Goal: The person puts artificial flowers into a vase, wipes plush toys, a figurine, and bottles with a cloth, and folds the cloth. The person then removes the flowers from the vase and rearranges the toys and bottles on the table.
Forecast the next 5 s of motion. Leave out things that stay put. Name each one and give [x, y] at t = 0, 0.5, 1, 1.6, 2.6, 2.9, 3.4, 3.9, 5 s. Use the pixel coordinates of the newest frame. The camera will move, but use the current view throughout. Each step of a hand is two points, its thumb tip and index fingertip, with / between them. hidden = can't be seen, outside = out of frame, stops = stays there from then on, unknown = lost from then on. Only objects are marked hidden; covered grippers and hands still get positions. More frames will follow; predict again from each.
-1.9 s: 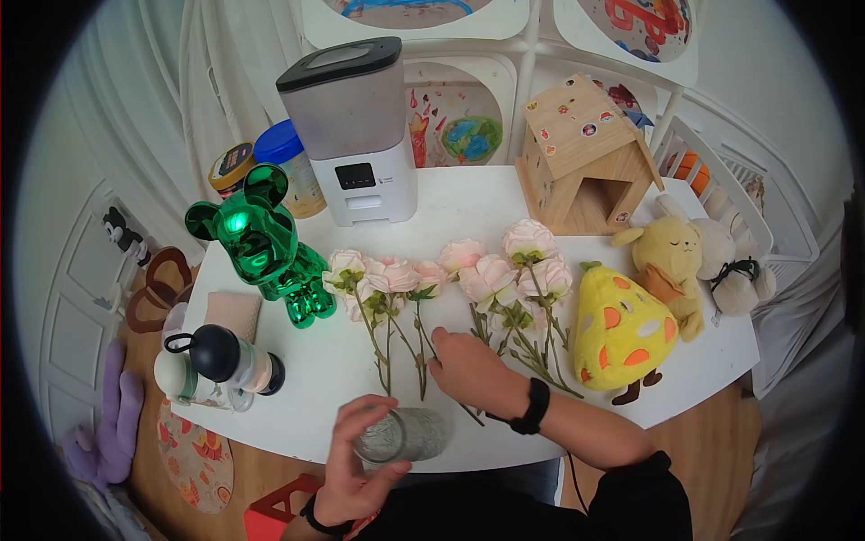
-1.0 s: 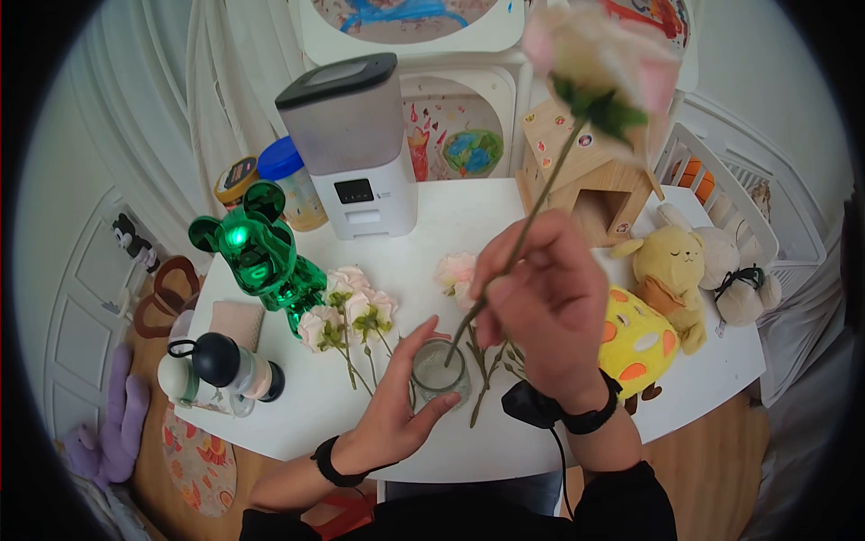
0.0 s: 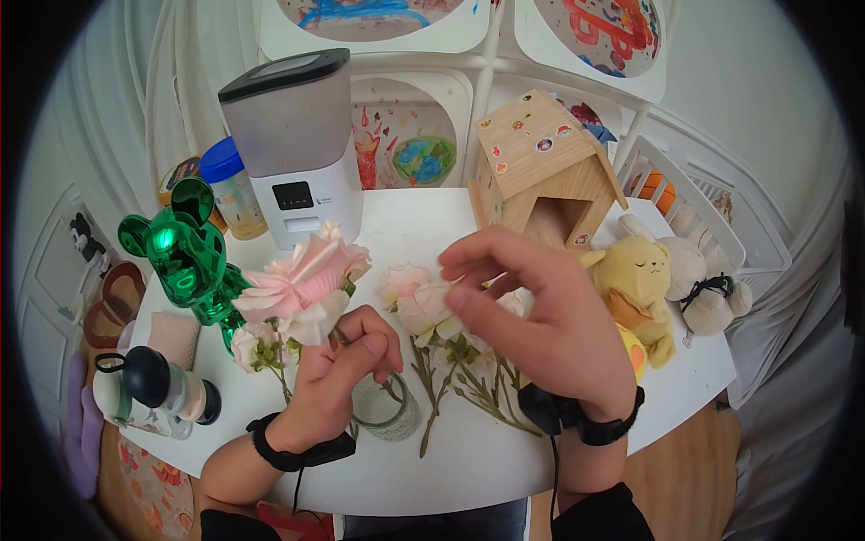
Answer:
textured clear glass vase: [387, 407] [387, 407] [387, 407] [387, 407] [387, 407] [385, 389] [388, 410] [398, 397] [393, 396]
pink artificial rose: [311, 291] [298, 295] [288, 302] [271, 313] [255, 309] [239, 334] [257, 381] [244, 351] [256, 343]
pink artificial rose: [430, 318] [430, 318] [430, 318] [424, 305] [371, 309] [341, 312] [340, 318] [326, 271] [336, 295]
left hand: [381, 338]/[389, 355] [377, 336]/[379, 361] [354, 321]/[379, 372] [349, 323]/[368, 363] [377, 354]/[390, 314] [374, 312]/[403, 322] [387, 363]/[399, 343] [377, 333]/[407, 346] [375, 361]/[410, 372]
right hand: [460, 301]/[453, 269] [432, 354]/[420, 338] [450, 349]/[454, 336] [411, 340]/[409, 323] [411, 331]/[408, 301] [495, 275]/[491, 263] [364, 362]/[352, 274] [455, 298]/[484, 201] [456, 346]/[452, 323]

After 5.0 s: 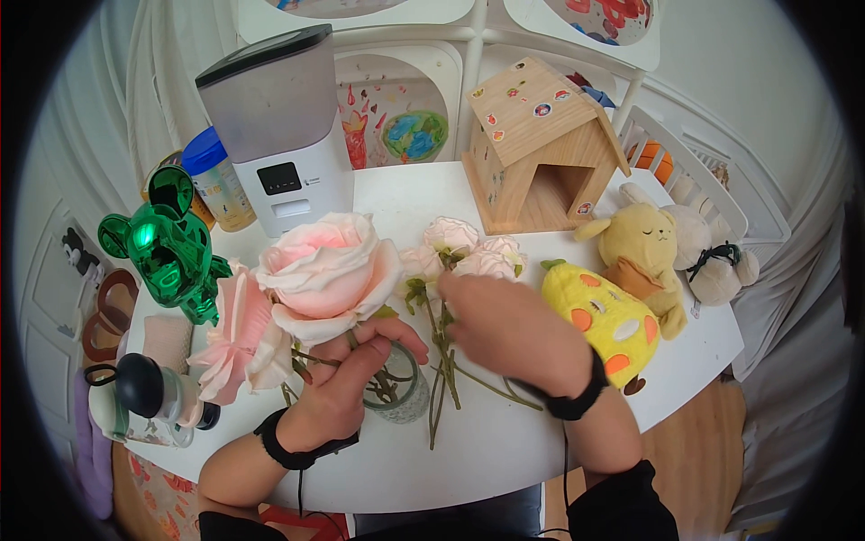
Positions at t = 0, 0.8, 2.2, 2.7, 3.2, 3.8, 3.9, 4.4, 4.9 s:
textured clear glass vase: [399, 385] [379, 372] [384, 375] [376, 394] [375, 368] [230, 302] [222, 304] [254, 329] [367, 367]
pink artificial rose: [243, 338] [235, 341] [251, 378] [250, 395] [244, 399] [79, 418] [80, 432] [112, 402] [238, 399]
pink artificial rose: [328, 277] [307, 264] [298, 292] [306, 308] [261, 258] [40, 301] hidden [88, 274] [238, 275]
pink artificial rose: [422, 277] [426, 204] [373, 230] [372, 225] [353, 213] [47, 200] [37, 207] [134, 175] [325, 214]
pink artificial rose: hidden hidden hidden hidden hidden [331, 373] [331, 373] [380, 149] [553, 241]
left hand: [377, 348]/[416, 357] [360, 315]/[398, 327] [384, 332]/[382, 284] [374, 308]/[380, 286] [356, 305]/[376, 305] [105, 265]/[135, 258] [95, 273]/[124, 265] [188, 259]/[225, 277] [341, 305]/[365, 297]
right hand: [463, 326]/[458, 301] [442, 272]/[454, 271] [387, 307]/[376, 275] [384, 303]/[350, 251] [440, 265]/[470, 160] [352, 385]/[334, 363] [342, 407]/[338, 388] [425, 264]/[431, 223] [397, 323]/[393, 265]

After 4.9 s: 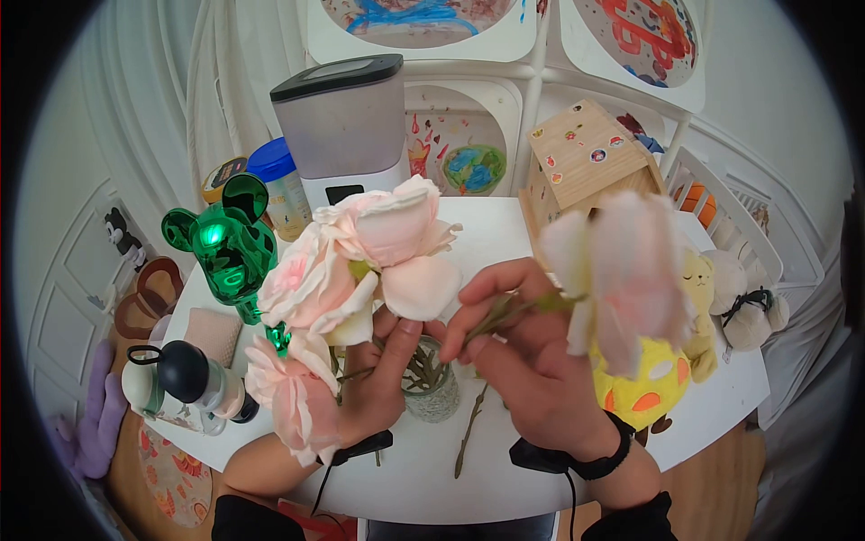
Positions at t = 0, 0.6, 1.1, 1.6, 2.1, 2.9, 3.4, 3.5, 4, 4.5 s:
textured clear glass vase: [428, 383] [433, 383] [432, 391] [436, 390] [442, 392] [338, 322] [348, 342] [393, 359] [430, 382] [431, 382]
pink artificial rose: [297, 399] [306, 402] [279, 411] [290, 399] [320, 416] [145, 384] [158, 417] [247, 407] [325, 414] [331, 418]
pink artificial rose: [314, 287] [333, 292] [322, 336] [335, 329] [347, 328] [164, 282] [172, 310] [263, 308] [340, 335] [345, 338]
pink artificial rose: [401, 241] [406, 243] [348, 252] [371, 247] [382, 251] [148, 202] [150, 219] [245, 215] [340, 247] [339, 252]
pink artificial rose: [608, 287] [520, 264] [507, 265] [506, 273] [474, 282] [228, 168] [235, 184] [335, 210] [421, 254] [422, 259]
pink artificial rose: hidden hidden hidden hidden hidden [381, 378] [460, 125] [605, 84] [676, 339] [588, 373]
left hand: [410, 326]/[432, 320] [417, 330]/[431, 324] [368, 357]/[382, 323] [380, 351]/[398, 308] [434, 346]/[428, 311] [248, 248]/[266, 225] [264, 269]/[282, 250] [351, 283]/[357, 272] [426, 330]/[430, 339] [424, 314]/[415, 304]
right hand: [469, 346]/[472, 296] [430, 343]/[445, 285] [473, 321]/[456, 289] [455, 335]/[463, 271] [455, 321]/[480, 253] [413, 428]/[388, 403] [557, 264]/[575, 199] [567, 275]/[582, 194] [480, 309]/[466, 317] [458, 361]/[446, 338]

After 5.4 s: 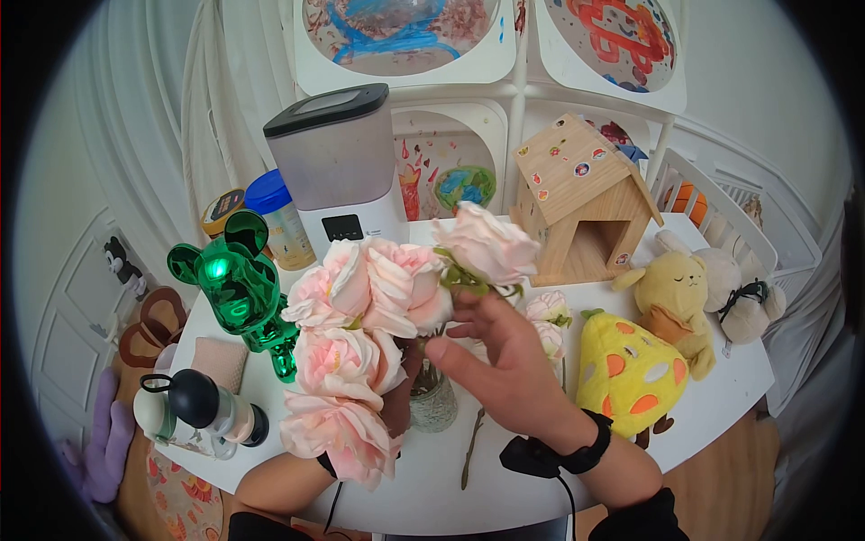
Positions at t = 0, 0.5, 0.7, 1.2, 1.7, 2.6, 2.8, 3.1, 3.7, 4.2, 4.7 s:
pink artificial rose: [338, 436] [329, 445] [335, 445] [341, 447] [345, 449] [348, 444] [347, 445] [344, 446] [349, 444] [353, 452] [381, 455]
pink artificial rose: [345, 362] [334, 372] [344, 371] [349, 374] [347, 374] [352, 373] [353, 373] [348, 373] [358, 376] [353, 380] [372, 381]
pink artificial rose: [328, 288] [314, 297] [323, 298] [328, 298] [322, 298] [323, 301] [322, 301] [322, 299] [338, 297] [329, 303] [342, 300]
pink artificial rose: [407, 287] [371, 292] [378, 294] [382, 295] [382, 291] [387, 295] [386, 295] [368, 280] [397, 298] [391, 310] [412, 318]
pink artificial rose: [484, 254] [457, 253] [437, 272] [442, 266] [440, 261] [440, 260] [440, 260] hidden hidden hidden hidden
pink artificial rose: [474, 436] [474, 436] [474, 436] [474, 436] [491, 360] [592, 246] [582, 249] [482, 283] [451, 267] [437, 274] [433, 269]
left hand: [401, 367]/[391, 343] [418, 366]/[401, 330] [424, 357]/[415, 328] [435, 352]/[437, 338] [425, 343]/[426, 348] [430, 341]/[436, 344] [436, 353]/[437, 342] [400, 367]/[385, 338] [458, 357]/[452, 325] [451, 393]/[451, 374] [411, 422]/[412, 401]
right hand: [432, 352]/[432, 302] [446, 344]/[438, 335] [451, 362]/[455, 362] [498, 317]/[493, 266] [488, 393]/[493, 394] [557, 296]/[580, 235] [536, 307]/[566, 252] [484, 330]/[495, 303] [446, 326]/[451, 325] [524, 298]/[524, 302] [543, 412]/[557, 396]

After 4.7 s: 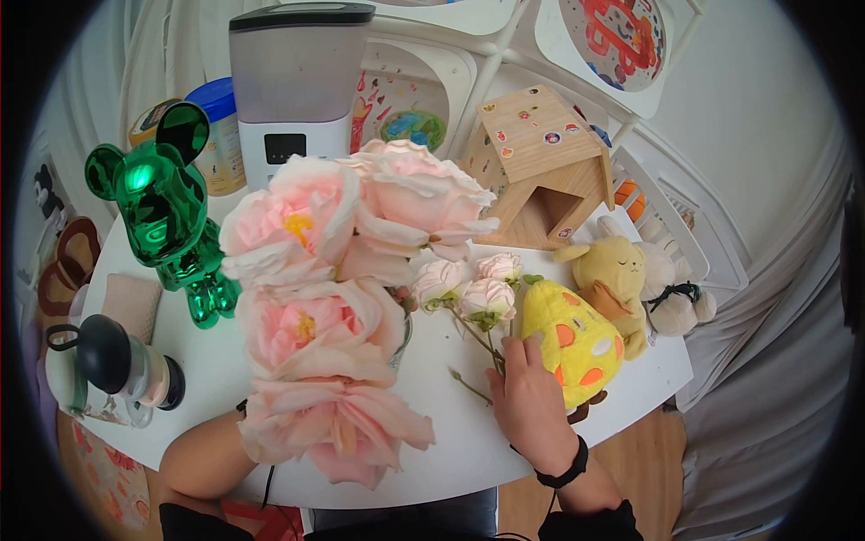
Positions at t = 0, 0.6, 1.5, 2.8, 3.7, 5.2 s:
textured clear glass vase: [401, 338] [400, 344] [401, 348] [380, 363] [416, 367] [385, 364]
pink artificial rose: [335, 426] [336, 420] [335, 420] [250, 399] [331, 412] [310, 389]
pink artificial rose: [322, 330] [321, 324] [320, 329] [277, 322] [293, 323] [270, 314]
pink artificial rose: [292, 223] [294, 223] [292, 225] [256, 236] [260, 248] [244, 239]
pink artificial rose: [376, 254] [377, 255] [379, 245] [324, 244] [319, 224] [311, 222]
pink artificial rose: [422, 196] [422, 198] [427, 192] [370, 193] [377, 184] [363, 188]
pink artificial rose: [443, 288] [467, 317] [704, 268] [475, 262] [384, 264] [384, 269]
pink artificial rose: [500, 272] [500, 272] [500, 272] [500, 272] [500, 256] [593, 378]
left hand: [369, 383]/[371, 357] [352, 404]/[365, 375] [321, 405]/[332, 374] [349, 336]/[347, 292] [338, 339]/[334, 364] [255, 321]/[286, 296]
right hand: [493, 374]/[508, 358] [484, 372]/[486, 354] [632, 261]/[635, 239] [448, 340]/[436, 307] [503, 274]/[505, 266] [641, 403]/[679, 388]

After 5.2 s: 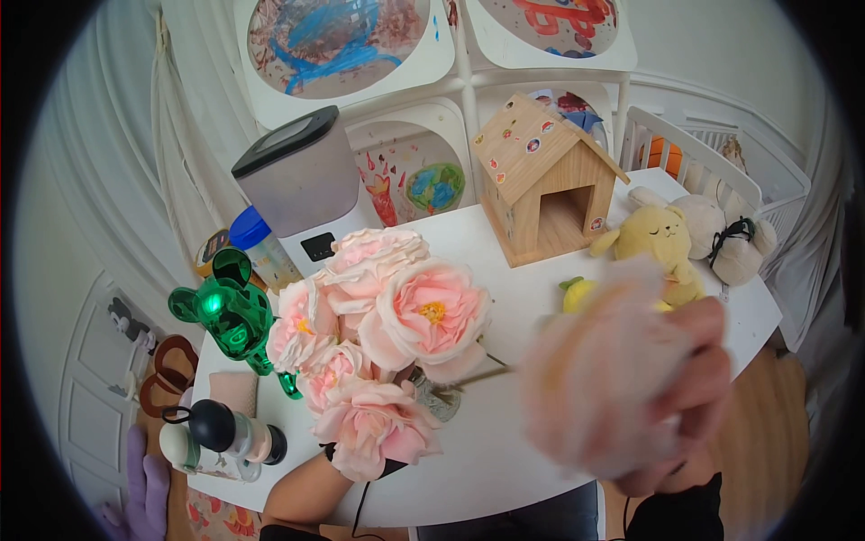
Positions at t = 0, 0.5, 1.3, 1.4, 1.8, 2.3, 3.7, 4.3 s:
textured clear glass vase: [438, 396] [437, 396] [435, 396] [439, 392] [446, 399] [440, 398] [425, 405] [415, 393]
pink artificial rose: [377, 426] [357, 443] [362, 436] [373, 430] [375, 418] [368, 424] [351, 433] [325, 413]
pink artificial rose: [335, 375] [325, 382] [343, 374] [344, 370] [334, 362] [332, 369] [333, 372] [295, 347]
pink artificial rose: [301, 326] [303, 325] [303, 326] [303, 323] [297, 326] [294, 326] [290, 330] [273, 311]
pink artificial rose: [349, 300] [347, 296] [343, 294] [342, 293] [340, 292] [338, 292] [336, 286] [308, 271]
pink artificial rose: [374, 264] [378, 259] [359, 262] [362, 257] [363, 256] [361, 257] [356, 250] [362, 240]
pink artificial rose: [427, 318] [428, 297] [429, 250] [425, 241] [428, 250] [429, 250] [412, 239] hidden
pink artificial rose: [601, 372] [407, 351] [423, 299] [438, 299] [435, 314] [424, 314] [445, 276] [425, 260]
pink artificial rose: [495, 360] hidden hidden hidden [462, 359] [640, 259] [435, 345] [395, 318]
left hand: [322, 382]/[346, 360] [321, 396]/[347, 362] [336, 418]/[365, 364] [363, 429]/[386, 376] [352, 402]/[385, 377] [376, 419]/[388, 400] [366, 376]/[366, 355] [354, 391]/[362, 364]
right hand: [584, 400]/[635, 378] [466, 407]/[476, 393] [466, 348]/[452, 319] [481, 335]/[469, 307] [477, 360]/[464, 340] [626, 302]/[652, 239] [457, 378]/[446, 338] [434, 346]/[432, 338]

